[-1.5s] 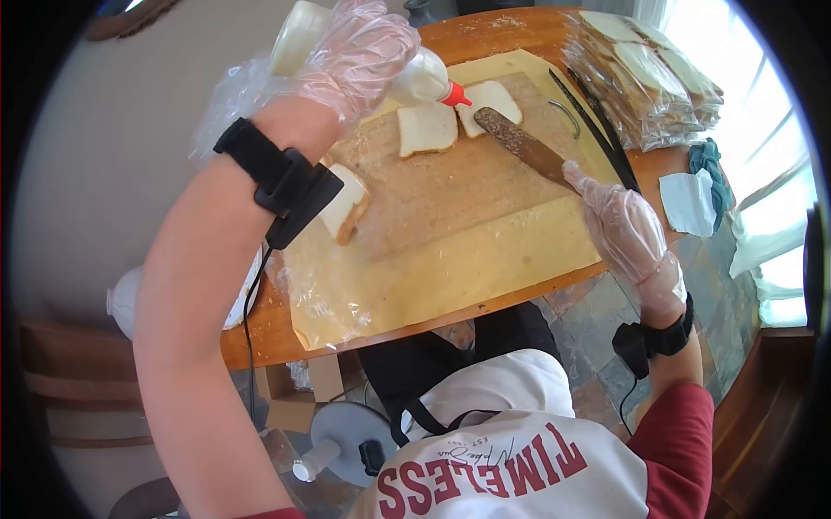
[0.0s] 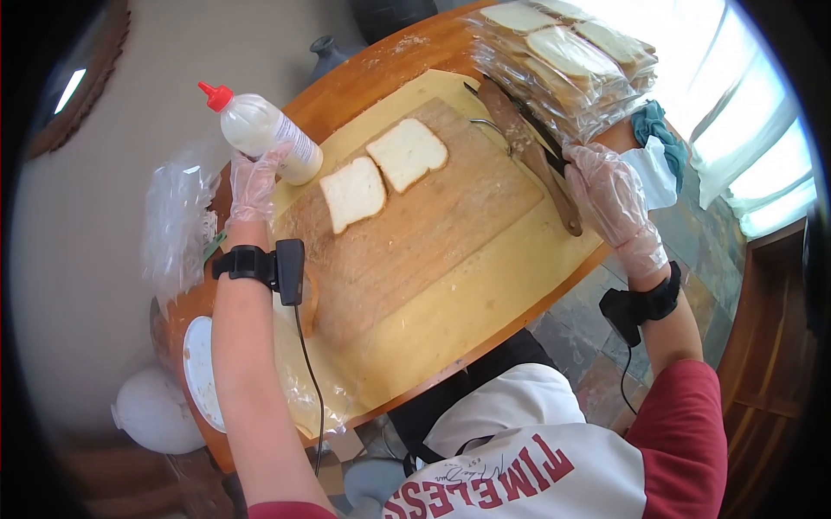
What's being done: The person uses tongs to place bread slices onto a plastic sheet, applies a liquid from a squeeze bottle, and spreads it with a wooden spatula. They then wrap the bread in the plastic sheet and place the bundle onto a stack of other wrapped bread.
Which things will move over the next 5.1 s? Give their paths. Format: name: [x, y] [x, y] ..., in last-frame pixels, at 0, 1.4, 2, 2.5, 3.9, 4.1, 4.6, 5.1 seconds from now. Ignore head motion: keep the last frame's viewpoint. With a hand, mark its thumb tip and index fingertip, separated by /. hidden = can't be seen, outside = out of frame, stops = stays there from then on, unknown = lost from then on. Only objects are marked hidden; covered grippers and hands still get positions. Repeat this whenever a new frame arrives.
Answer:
black tongs: [548, 145] [511, 158] [478, 221] [472, 166] [558, 196] [561, 198] [513, 170] [529, 205]
white bread slice: [353, 193] [353, 193] [353, 193] [349, 183] [426, 151] [429, 154] [390, 180] [376, 190]
clear plastic wrap with bread inside: [301, 337] [301, 337] [280, 337] [282, 333] stops
left hand: [287, 144]/[260, 125] [285, 426]/[272, 417] [297, 415]/[289, 407] stops
right hand: [573, 172]/[570, 156] [498, 173]/[495, 162] [509, 242]/[482, 207] [510, 169]/[491, 154] [551, 218]/[553, 214] [553, 218]/[566, 222] [514, 196]/[513, 180] [569, 224]/[540, 189]

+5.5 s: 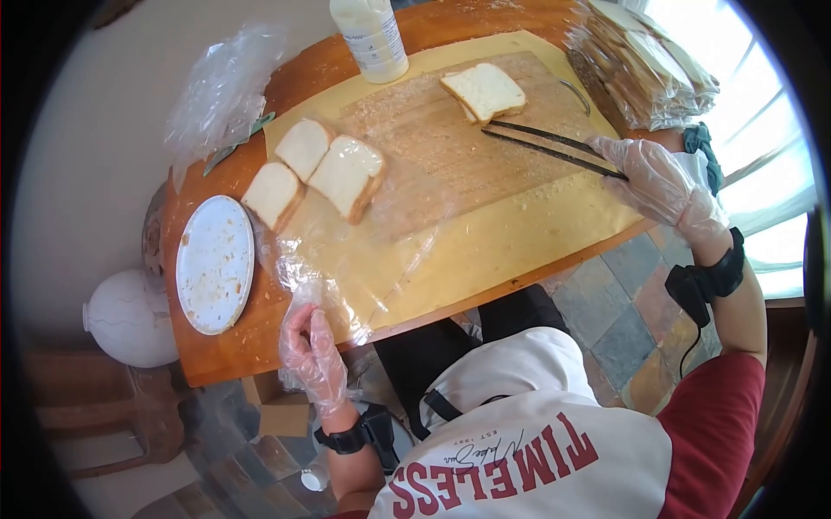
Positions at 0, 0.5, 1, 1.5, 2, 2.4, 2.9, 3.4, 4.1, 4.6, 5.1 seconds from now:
black tongs: [584, 154] [541, 107] [514, 76] [521, 66] [527, 56] [607, 142] [593, 176] [622, 209] [624, 218] [623, 233] [621, 245]
white bread slice: [484, 90] [484, 90] [483, 88] [485, 89] [486, 89] [486, 89] [486, 88] [515, 116] [518, 124] stops
white bread slice: [471, 110] [471, 110] [471, 110] [471, 110] [471, 110] [471, 110] [471, 110] [496, 135] [503, 147] hidden hidden
right hand: [615, 174]/[599, 138] [575, 121]/[566, 96] [527, 66]/[529, 58] [540, 62]/[522, 47] [549, 51]/[532, 39] [611, 164]/[611, 164] [590, 199]/[592, 200] [624, 234]/[618, 229] [624, 244]/[619, 236] [624, 262]/[614, 246] [628, 268]/[627, 233]

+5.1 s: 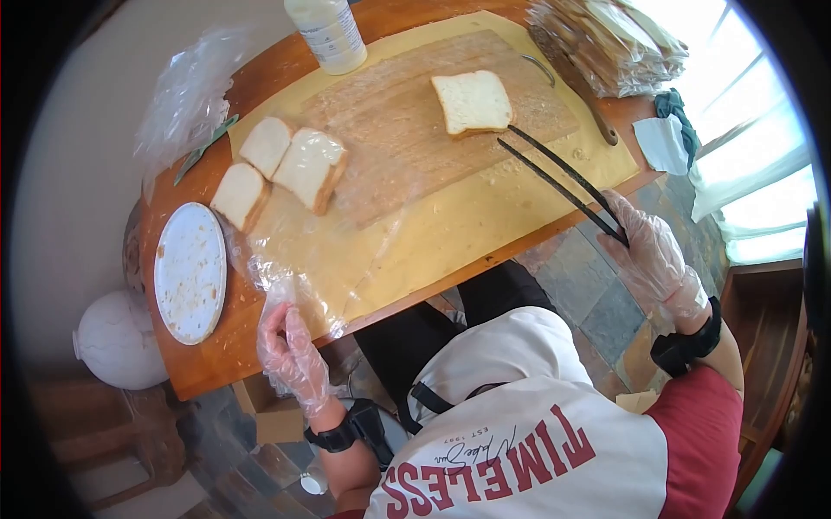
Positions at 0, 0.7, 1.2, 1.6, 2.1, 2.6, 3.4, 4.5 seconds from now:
black tongs: [597, 211] [604, 202] [598, 186] [600, 195] [612, 201] [604, 192] [595, 194] [524, 71]
right hand: [607, 235]/[602, 199] [608, 225]/[601, 200] [597, 214]/[588, 204] [600, 220]/[595, 213] [614, 231]/[603, 214] [602, 220]/[589, 196] [593, 224]/[585, 211] [546, 75]/[527, 46]

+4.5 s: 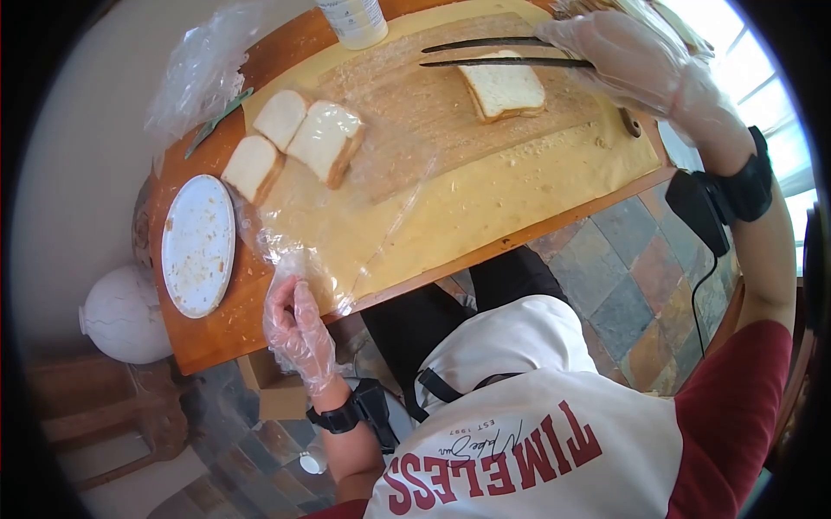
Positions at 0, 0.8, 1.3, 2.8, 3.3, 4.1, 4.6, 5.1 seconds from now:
black tongs: [552, 52] [629, 191] [637, 192] [622, 198] [622, 251] [597, 216] [548, 247] [528, 308]
white bread slice: [504, 84] [502, 83] [494, 76] [499, 81] [521, 113] [519, 92] [430, 115] [398, 219]
white bread slice: [488, 110] [487, 107] [481, 100] [482, 105] [500, 134] [503, 116] [425, 153] [408, 258]
clear plastic wrap with bread inside: [310, 179] [311, 176] [313, 175] [312, 176] [312, 176] [311, 186] [300, 202] [291, 219]
left hand: [300, 287]/[295, 279] [300, 286]/[295, 279] [301, 287]/[295, 278] [299, 286]/[294, 279] [299, 286]/[293, 279] [312, 287]/[292, 275] [337, 289]/[301, 264] [292, 285]/[288, 284]
right hand: [574, 58]/[555, 27] [636, 215]/[633, 177] [634, 212]/[630, 178] [623, 213]/[601, 212] [628, 266]/[603, 259] [608, 239]/[589, 230] [588, 278]/[562, 254] [580, 318]/[552, 300]

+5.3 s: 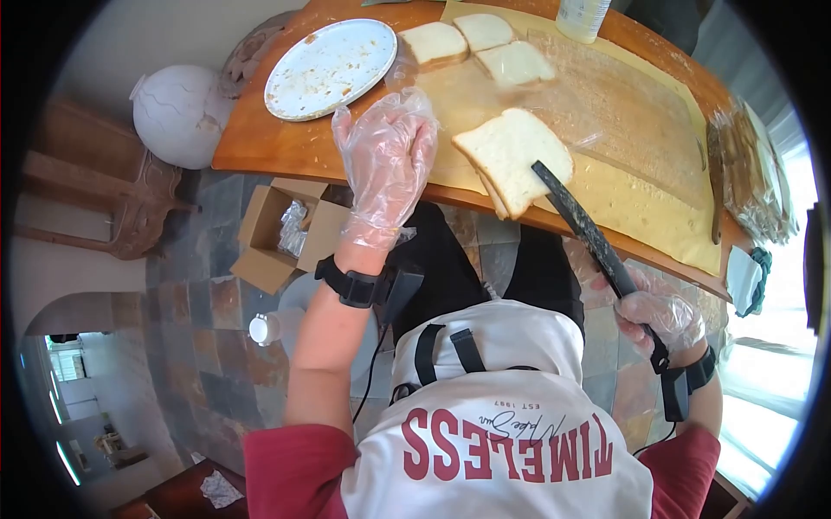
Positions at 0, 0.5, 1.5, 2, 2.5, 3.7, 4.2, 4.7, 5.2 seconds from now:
black tongs: [610, 263] [532, 194] [602, 250] [772, 215] [714, 171] [711, 159] stops
white bread slice: [515, 160] [456, 89] [456, 84] [456, 84] [456, 84] [456, 84] [456, 84] [462, 79] hidden
clear plastic wrap with bread inside: [474, 84] [466, 82] [492, 77] [496, 77] [509, 72] [477, 75] [471, 64] [484, 56] [470, 37]
left hand: [424, 133]/[422, 127] [427, 147]/[433, 136] [435, 171]/[438, 165] [450, 179]/[445, 171] [463, 152]/[452, 123] [447, 205]/[455, 158] [416, 120]/[418, 126] [457, 121]/[475, 79] [437, 51]/[461, 30]
right hand: [626, 305]/[599, 289] [526, 199]/[508, 204] [610, 289]/[604, 268] [769, 179]/[765, 174] [707, 175]/[714, 175] [578, 102]/[562, 90] [561, 63]/[567, 70] [554, 58]/[561, 69] [479, 67]/[472, 29]

